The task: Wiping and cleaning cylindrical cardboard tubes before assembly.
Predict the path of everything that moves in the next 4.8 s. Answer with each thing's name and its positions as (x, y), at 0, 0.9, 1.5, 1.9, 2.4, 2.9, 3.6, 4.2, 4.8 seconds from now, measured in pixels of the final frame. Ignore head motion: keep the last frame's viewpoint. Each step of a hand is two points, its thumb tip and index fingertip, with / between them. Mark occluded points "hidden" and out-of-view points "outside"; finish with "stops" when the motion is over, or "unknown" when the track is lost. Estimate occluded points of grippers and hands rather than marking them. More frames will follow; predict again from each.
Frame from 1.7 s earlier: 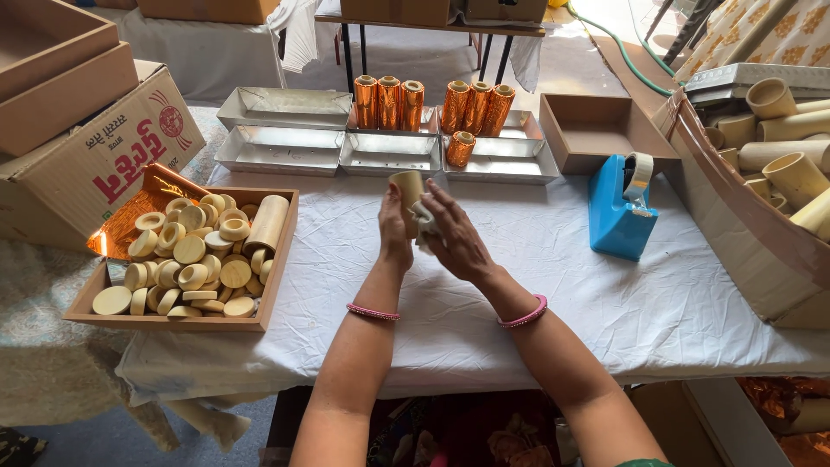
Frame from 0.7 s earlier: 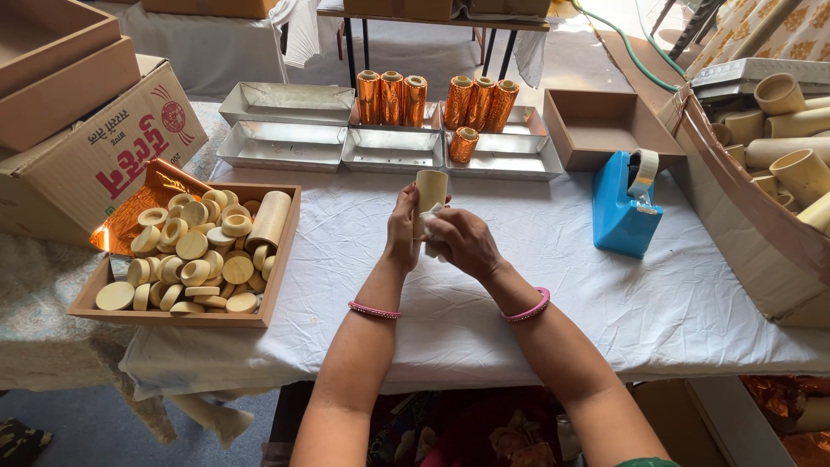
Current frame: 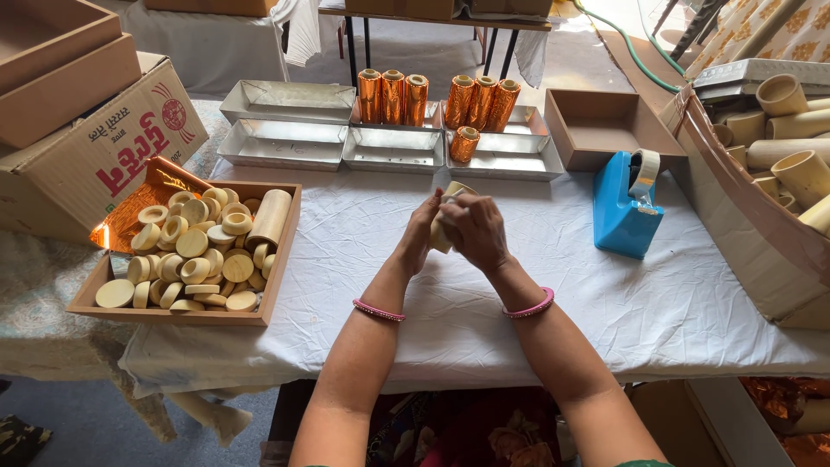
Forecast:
beige cardboard tube: (446, 215) (433, 193) (429, 196) (443, 212) (439, 209) (447, 216) (420, 201) stops
small white wiping cloth: (449, 211) (439, 224) (422, 237) (449, 208) (475, 190) (475, 184) (447, 202) (447, 208) (449, 210)
left hand: (435, 189)/(454, 196) (416, 188)/(434, 185) (414, 188)/(438, 195) (431, 197)/(446, 194) (426, 191)/(439, 190) (458, 212)/(453, 198) (426, 213)/(431, 185) stops
right hand: (436, 220)/(445, 207) (432, 223)/(436, 211) (416, 243)/(413, 230) (443, 215)/(449, 205) (475, 192)/(488, 179) (476, 187)/(486, 170) (451, 210)/(446, 198) (449, 218)/(449, 211) (447, 219)/(445, 212)

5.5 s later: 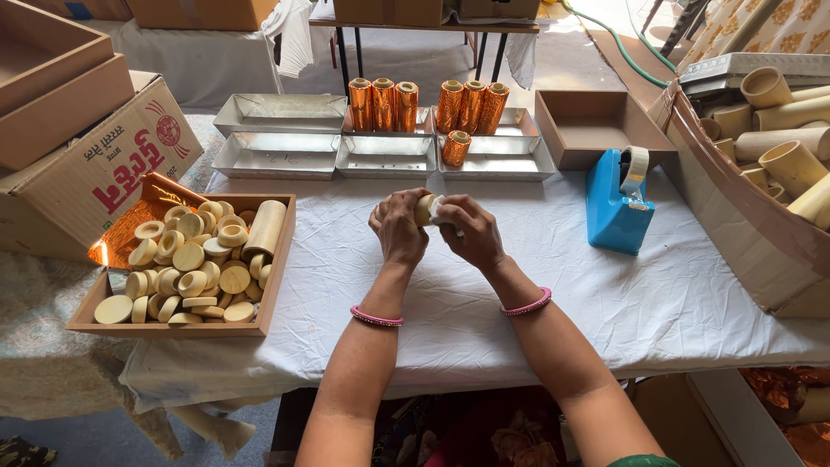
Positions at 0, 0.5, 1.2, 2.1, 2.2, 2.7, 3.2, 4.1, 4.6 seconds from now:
beige cardboard tube: (415, 209) (417, 208) (415, 209) (422, 214) (432, 216) (434, 216) (431, 216) (423, 215) (421, 213)
small white wiping cloth: (441, 213) (440, 217) (440, 213) (431, 214) (449, 201) (453, 196) (449, 200) (431, 217) (428, 219)
left hand: (421, 221)/(428, 194) (420, 219)/(425, 193) (421, 218)/(429, 195) (405, 190)/(412, 188) (427, 197)/(427, 190) (424, 197)/(429, 194) (421, 195)/(432, 200) (407, 191)/(423, 199) (405, 193)/(420, 194)
right hand: (436, 221)/(440, 212) (440, 224)/(441, 218) (437, 219)/(438, 211) (432, 227)/(431, 214) (448, 213)/(447, 199) (457, 209)/(450, 198) (452, 213)/(447, 200) (436, 225)/(428, 218) (436, 229)/(425, 218)

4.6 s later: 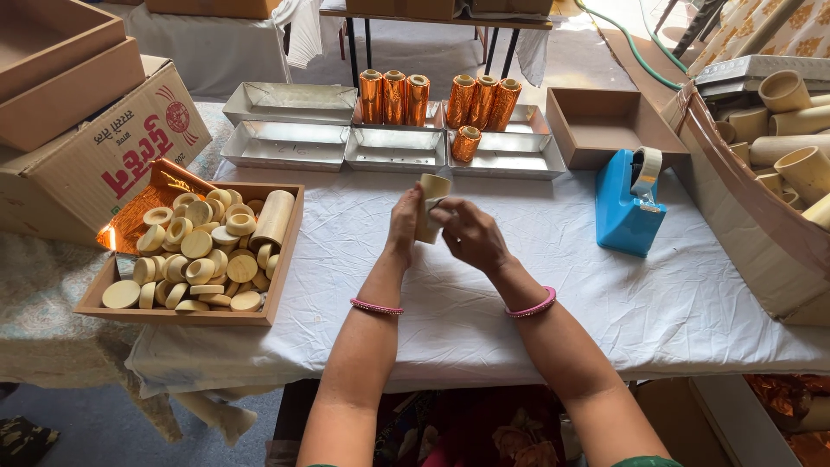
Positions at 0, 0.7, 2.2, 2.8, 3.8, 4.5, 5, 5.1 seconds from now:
small white wiping cloth: (436, 214) (459, 201) (464, 196) (452, 203) (457, 203) (426, 231) (425, 233) (440, 219)
left hand: (413, 187)/(428, 189) (436, 197)/(443, 199) (439, 197)/(445, 196) (423, 191)/(434, 190) (424, 192)/(438, 191) (409, 189)/(421, 191) (405, 190)/(420, 193) (416, 191)/(429, 197)
right hand: (443, 224)/(434, 212) (467, 212)/(456, 199) (469, 207)/(461, 193) (453, 214)/(448, 202) (457, 212)/(452, 193) (433, 241)/(421, 232) (434, 242)/(421, 232) (442, 229)/(433, 215)

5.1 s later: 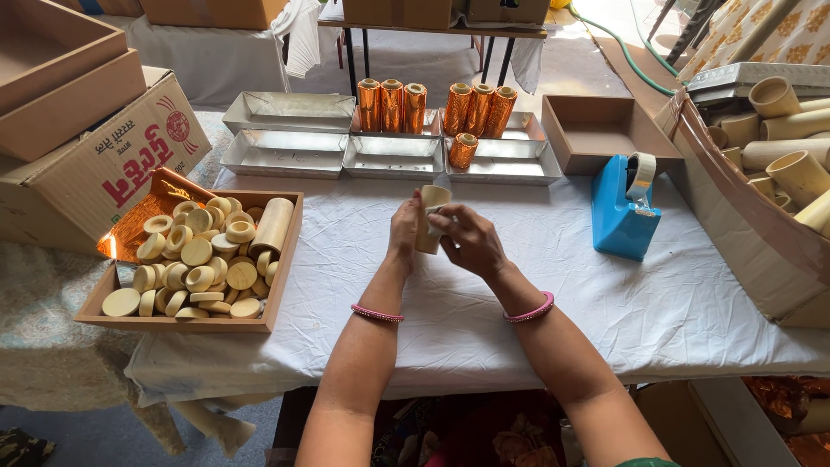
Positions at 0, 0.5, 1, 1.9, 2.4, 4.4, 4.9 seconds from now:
small white wiping cloth: (438, 222) (430, 232) (418, 237) (430, 222) (454, 199) (445, 220) (435, 215)
left hand: (414, 194)/(427, 200) (407, 196)/(421, 199) (401, 194)/(411, 195) (405, 194)/(420, 196) (456, 221)/(436, 186) unknown
right hand: (440, 232)/(431, 218) (428, 238)/(425, 227) (430, 246)/(415, 237) (438, 235)/(423, 221) (459, 208)/(450, 196) (432, 223)/(437, 205) (421, 230)/(429, 207)

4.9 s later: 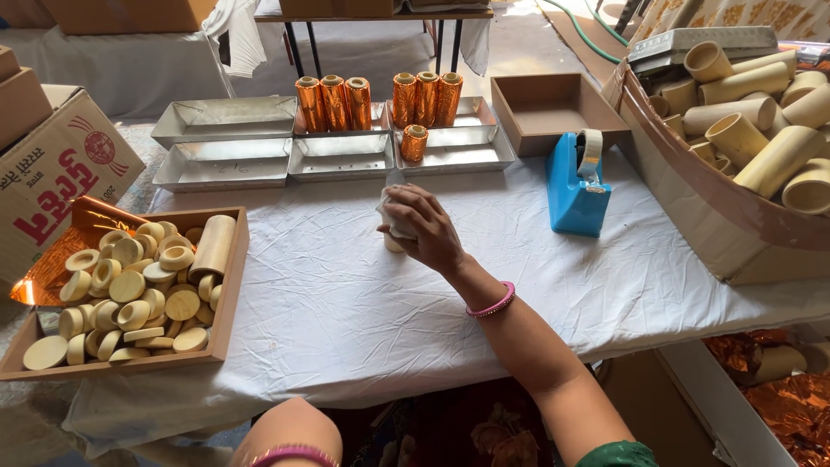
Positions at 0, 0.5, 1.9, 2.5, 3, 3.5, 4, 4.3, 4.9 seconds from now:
beige cardboard tube: (396, 227) (396, 227) (418, 224) (419, 232) (388, 224) (393, 216) (402, 222) (377, 209) (372, 212)
small white wiping cloth: (393, 214) (425, 192) (436, 206) (429, 203) (391, 214) (403, 229) (417, 210) (388, 253) (396, 257)
left hand: outside (412, 211)/(384, 169) (406, 204)/(420, 203) (413, 207)/(422, 203) (363, 200)/(400, 198) (367, 201)/(391, 192) (383, 200)/(402, 196) (350, 198)/(382, 193) (349, 197)/(367, 193)
right hand: (381, 230)/(386, 206) (432, 197)/(432, 174) (438, 197)/(431, 178) (430, 205)/(424, 183) (383, 250)/(374, 215) (400, 229)/(400, 197) (407, 223)/(409, 189) (387, 253)/(375, 236) (394, 241)/(380, 218)

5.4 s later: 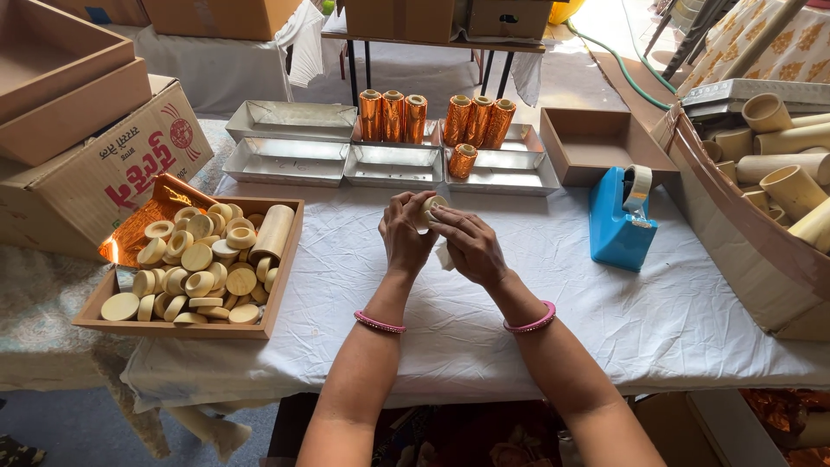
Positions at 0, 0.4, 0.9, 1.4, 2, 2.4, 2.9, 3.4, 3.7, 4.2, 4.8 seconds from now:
beige cardboard tube: (425, 213) (427, 211) (421, 205) (408, 213) (418, 216) (417, 213) (420, 210) (418, 209) (416, 206) (409, 216) (417, 217)
small white wiping cloth: (442, 243) (444, 230) (440, 238) (434, 229) (440, 214) (453, 240) (456, 238) (455, 240) (452, 237) (443, 216) (444, 213)
left hand: (441, 225)/(433, 193) (442, 222)/(434, 193) (431, 204)/(409, 182) (404, 197)/(394, 199) (413, 200)/(404, 196) (417, 203)/(406, 202) (418, 203)/(406, 199) (418, 201)/(401, 197) (427, 208)/(389, 189) (407, 200)/(392, 207) (416, 203)/(401, 200)
right hand: (445, 228)/(432, 217) (447, 225)/(434, 210) (447, 230)/(445, 194) (432, 244)/(425, 215) (445, 229)/(438, 206) (444, 229)/(443, 206) (448, 224)/(444, 205) (448, 221)/(442, 214) (452, 211)/(449, 213) (440, 228)/(431, 204) (446, 225)/(435, 211)

